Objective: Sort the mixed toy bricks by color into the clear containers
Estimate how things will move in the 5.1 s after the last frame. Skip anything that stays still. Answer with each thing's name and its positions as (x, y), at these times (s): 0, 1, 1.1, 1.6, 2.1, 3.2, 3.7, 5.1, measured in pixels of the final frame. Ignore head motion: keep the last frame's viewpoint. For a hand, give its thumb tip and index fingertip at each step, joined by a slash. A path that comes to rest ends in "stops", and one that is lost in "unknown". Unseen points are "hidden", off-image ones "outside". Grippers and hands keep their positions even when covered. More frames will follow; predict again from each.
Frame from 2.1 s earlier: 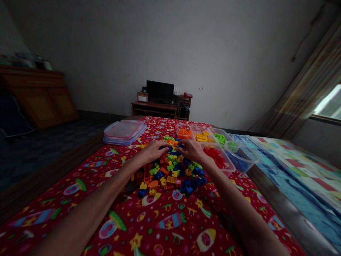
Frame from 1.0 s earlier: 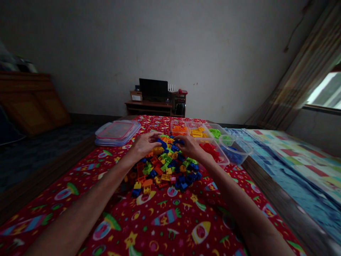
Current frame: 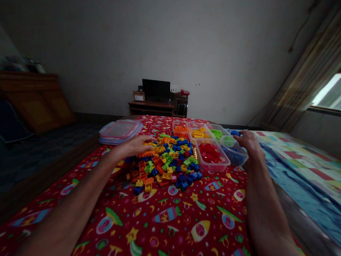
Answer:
left hand: (153, 147)/(156, 142) (162, 148)/(164, 144) (157, 150)/(160, 146) (148, 154)/(156, 148) (159, 148)/(161, 141) unknown

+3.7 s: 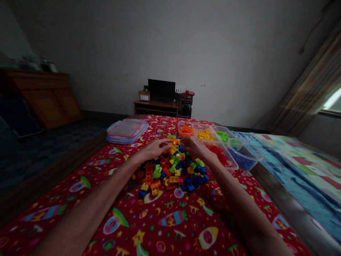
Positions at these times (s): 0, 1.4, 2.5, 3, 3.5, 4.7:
small yellow toy brick: hidden (181, 153) (206, 125) hidden hidden hidden
left hand: (173, 146)/(174, 142) (168, 154)/(169, 153) (163, 138)/(163, 141) (159, 154)/(161, 155) (158, 154)/(160, 154) (173, 151)/(176, 139)
right hand: (183, 145)/(182, 149) (183, 156)/(180, 154) (200, 128)/(202, 126) (181, 147)/(180, 151) (192, 146)/(189, 149) (182, 148)/(177, 144)

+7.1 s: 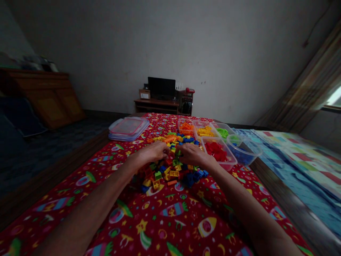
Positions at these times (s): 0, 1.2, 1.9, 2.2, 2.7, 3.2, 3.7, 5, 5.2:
left hand: (165, 157)/(167, 159) (172, 144)/(172, 140) (173, 148)/(172, 145) (175, 143)/(172, 137) (177, 140)/(176, 138) (173, 154)/(174, 150) (167, 154)/(171, 154) (166, 147)/(163, 148) (163, 145)/(164, 144)
right hand: (181, 158)/(177, 153) (179, 149)/(174, 142) (182, 150)/(181, 151) (180, 145)/(179, 145) (177, 148)/(177, 147) (180, 145)/(176, 141) (192, 122)/(192, 120) (184, 151)/(177, 146) (185, 148)/(176, 144)

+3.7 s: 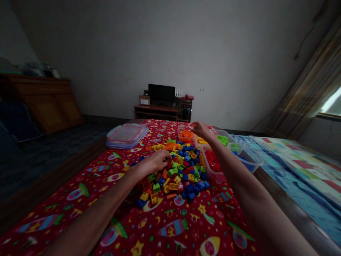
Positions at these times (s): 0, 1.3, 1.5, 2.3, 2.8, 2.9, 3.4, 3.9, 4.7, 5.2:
left hand: (166, 163)/(171, 164) (166, 155)/(163, 157) (163, 153)/(163, 153) (177, 156)/(177, 157) (180, 156)/(177, 159) (180, 156)/(177, 157) (180, 152)/(176, 154) (169, 170)/(173, 161) (183, 174)/(188, 169) (149, 187)/(151, 162)
right hand: (192, 130)/(192, 128) (184, 160)/(177, 155) (185, 157)/(176, 153) (181, 149)/(177, 154) (179, 149)/(177, 154) (182, 147)/(179, 150) (175, 158)/(169, 154) (201, 133)/(200, 129) (195, 143)/(194, 148) (192, 146)/(192, 152)

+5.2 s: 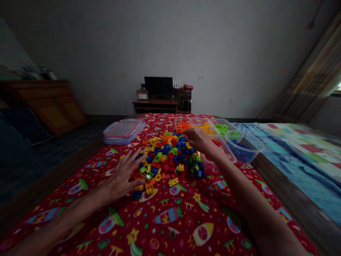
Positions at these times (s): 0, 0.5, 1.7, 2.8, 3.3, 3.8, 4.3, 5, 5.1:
small blue toy brick: hidden hidden hidden (177, 138) (240, 128) hidden hidden hidden hidden
bunch of blue toy bricks: hidden hidden hidden hidden hidden hidden hidden (170, 146) (177, 147)
left hand: (145, 179)/(146, 156) (167, 174)/(164, 150) (170, 146)/(174, 144) (175, 137)/(173, 130) (148, 138)/(150, 137) (137, 157)/(139, 147) (153, 152)/(156, 147) (170, 151)/(175, 141) (170, 151)/(175, 140)
right hand: (186, 136)/(187, 142) (188, 142)/(183, 144) (181, 149)/(176, 144) (178, 142)/(174, 137) (239, 128)/(237, 125) (206, 127)/(204, 128) (195, 138)/(195, 143) (173, 155)/(168, 147) (176, 153)/(171, 148)

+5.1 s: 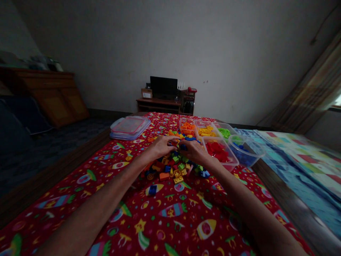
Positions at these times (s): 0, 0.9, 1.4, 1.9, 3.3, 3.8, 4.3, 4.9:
bunch of blue toy bricks: (183, 146) (213, 126) (240, 145) hidden hidden hidden hidden hidden
long orange toy brick: (152, 156) (152, 156) (152, 156) (147, 163) (184, 125) (185, 125) (185, 126) (182, 123)
left hand: (177, 149)/(181, 140) (174, 135)/(175, 131) (162, 140)/(164, 137) (157, 158)/(162, 149) (167, 137)/(169, 133) (165, 134)/(166, 130) (165, 135)/(167, 132) (171, 135)/(173, 132)
right hand: (181, 151)/(177, 147) (210, 129)/(209, 128) (240, 133)/(242, 132) (218, 128)/(217, 128) (191, 122)/(191, 126) (191, 120)/(186, 119) (190, 122)/(186, 123) (182, 136)/(184, 140)

